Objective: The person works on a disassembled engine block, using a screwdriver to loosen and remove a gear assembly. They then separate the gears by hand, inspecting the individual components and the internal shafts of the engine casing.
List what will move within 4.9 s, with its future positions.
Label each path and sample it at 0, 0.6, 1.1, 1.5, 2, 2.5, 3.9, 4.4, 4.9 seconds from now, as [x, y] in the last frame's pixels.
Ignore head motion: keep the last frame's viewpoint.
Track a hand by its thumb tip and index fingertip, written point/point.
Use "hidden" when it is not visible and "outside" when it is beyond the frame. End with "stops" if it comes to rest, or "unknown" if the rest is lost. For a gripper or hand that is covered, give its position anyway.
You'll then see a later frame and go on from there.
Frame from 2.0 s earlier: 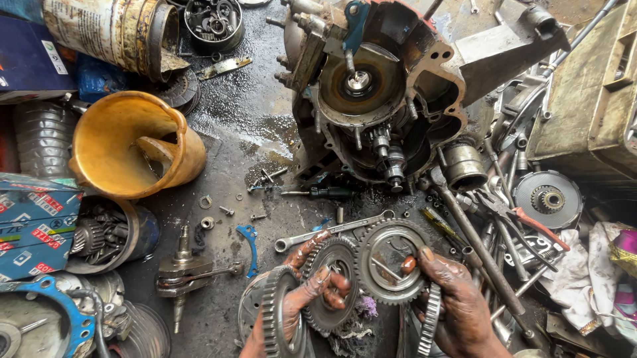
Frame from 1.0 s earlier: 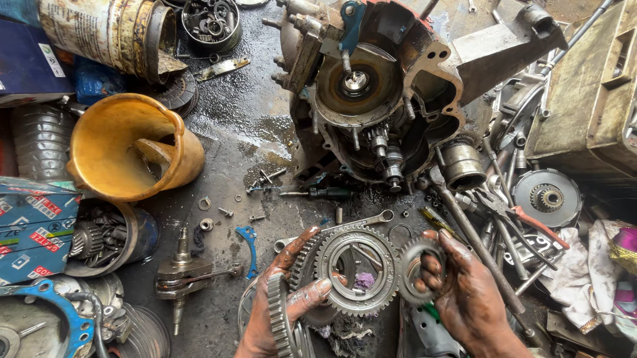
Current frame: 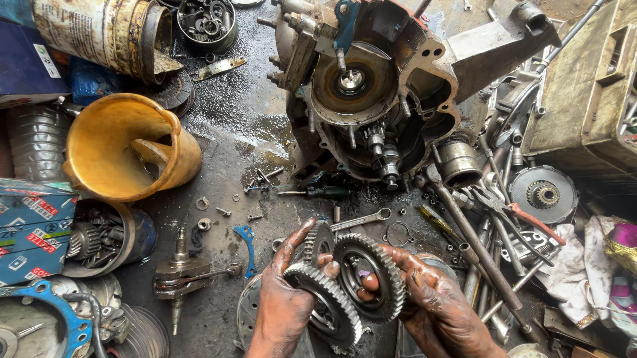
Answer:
large steel gear with wide bore: [323, 303] [304, 316] [294, 317] [313, 317] [325, 318] [319, 317] [254, 316] [296, 326] [270, 315]
large dark steel gear: [317, 251] [323, 277] [316, 277] [328, 270] [337, 264] [335, 264] [323, 278] [374, 275] [364, 278]
medium steel gear: [368, 276] [353, 266] [337, 280] [349, 275] [362, 272] [358, 276] [414, 271] [407, 271] hidden
small steel gear: [375, 274] [368, 269] [357, 279] [363, 276] [373, 274] [371, 278] hidden hidden hidden
left hand: [337, 269]/[313, 226] [327, 279]/[318, 233] [323, 283]/[324, 240] [332, 287]/[333, 237] [353, 283]/[337, 231] [347, 279]/[334, 230] [293, 278]/[307, 233] [365, 295]/[359, 232] [391, 311]/[409, 258]
right hand: [414, 274]/[382, 252] [368, 313]/[370, 254] [358, 337]/[354, 281] [371, 324]/[371, 283] [381, 317]/[382, 286] [371, 318]/[381, 265] [454, 282]/[414, 246] [437, 286]/[396, 248] [434, 297]/[393, 261]

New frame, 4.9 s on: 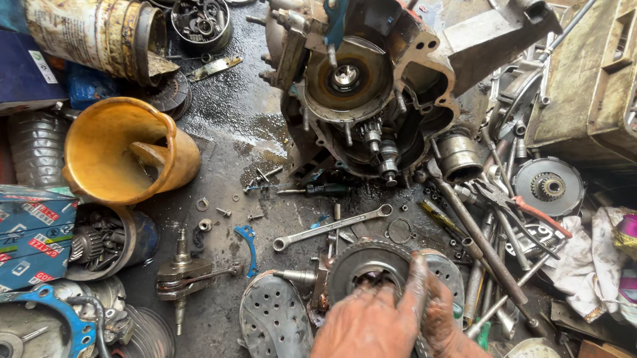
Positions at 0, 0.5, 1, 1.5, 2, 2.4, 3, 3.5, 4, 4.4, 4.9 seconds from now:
large steel gear with wide bore: [275, 315] [252, 306] [276, 316] [295, 312] [318, 309] [347, 320] [346, 305] [377, 287] [370, 296] [378, 300] [390, 301]
large dark steel gear: [370, 276] [396, 277] [402, 279] [401, 283] [395, 288] [382, 282] [288, 242] [292, 244] [288, 248] [301, 255] [319, 249]
medium steel gear: hidden hidden hidden hidden [393, 247] [396, 257] [406, 266] hidden hidden hidden hidden
left hand: [398, 310]/[415, 256] [282, 235]/[281, 220] [303, 256]/[313, 247] [300, 271]/[296, 254] [340, 273]/[339, 268] [372, 290]/[382, 283] [346, 272]/[345, 256] [341, 272]/[346, 249] [327, 264]/[325, 229] [309, 243]/[333, 237] [337, 254]/[359, 272]
right hand: [442, 295]/[400, 258] [443, 251]/[391, 246] [442, 245]/[393, 243] [443, 251]/[394, 249] [440, 274]/[401, 275] [420, 283]/[387, 262] [460, 250]/[402, 231] [431, 259]/[381, 252] [396, 288]/[370, 271] [399, 291]/[377, 272] [403, 296]/[396, 245]

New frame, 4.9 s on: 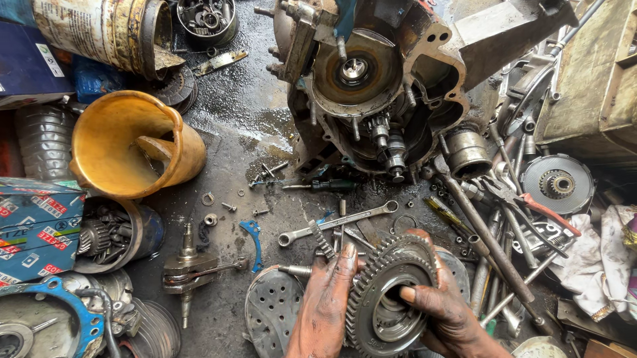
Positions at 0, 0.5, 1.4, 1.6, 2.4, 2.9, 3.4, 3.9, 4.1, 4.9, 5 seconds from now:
large steel gear with wide bore: [395, 295] [390, 293] [451, 313] [466, 319] [472, 317] [521, 311] [521, 308] [487, 295] [469, 286] [398, 264] [394, 261]
large dark steel gear: [323, 244] [326, 246] [367, 252] [376, 255] [384, 264] [395, 271] [346, 250] [366, 266] [364, 277] stops
medium steel gear: hidden [362, 283] [440, 299] [452, 305] [456, 305] [506, 306] [510, 302] [465, 276] [455, 272] hidden hidden
small steel gear: hidden hidden [425, 290] [437, 297] [438, 300] [488, 304] [496, 294] [446, 266] [441, 262] hidden hidden
left hand: [342, 248]/[363, 267] [334, 261]/[345, 254] [401, 304]/[410, 290] [415, 319]/[419, 301] [433, 347]/[434, 311] [451, 332]/[446, 312] [371, 281]/[325, 209] [355, 279]/[345, 237] [325, 267]/[322, 244] [377, 307]/[351, 252] [384, 311]/[359, 252]
right hand: [409, 290]/[401, 240] [391, 279]/[391, 246] [433, 260]/[431, 260] [429, 272]/[437, 261] [415, 249]/[439, 249] [454, 260]/[463, 253] [476, 263]/[468, 253] [435, 228]/[437, 231] [434, 235]/[437, 236] [398, 254]/[402, 240] [395, 252]/[404, 239]

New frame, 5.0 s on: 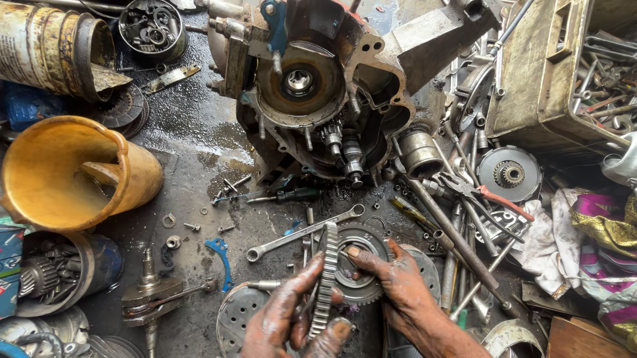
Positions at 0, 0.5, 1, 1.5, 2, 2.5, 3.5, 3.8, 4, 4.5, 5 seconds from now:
large dark steel gear: [324, 281] [344, 259] [347, 255] [371, 266] [372, 266] [361, 278] [356, 279] [353, 277] [351, 278] [342, 279] [308, 289]
thin metal ring washer: hidden [330, 274] [326, 272] [268, 258] [331, 261] [358, 279] [358, 280] [355, 280] [354, 281] [345, 280] [310, 291]
left hand: [344, 317]/[317, 260] [354, 317]/[369, 266] [358, 314]/[370, 280] [281, 269]/[267, 237] [315, 263]/[334, 259] [355, 275]/[362, 248] [349, 275]/[338, 247] [349, 277]/[334, 244] [348, 278]/[333, 249] [335, 279]/[323, 250] [289, 287]/[284, 253]
right hand: [357, 255]/[367, 241] [412, 248]/[353, 248] [385, 271]/[362, 267] [412, 266]/[380, 257] [412, 264]/[380, 261] [400, 274]/[369, 265] [401, 267]/[369, 268] [397, 263]/[369, 261] [391, 260]/[367, 254] [377, 250]/[362, 252] [332, 272]/[330, 250]

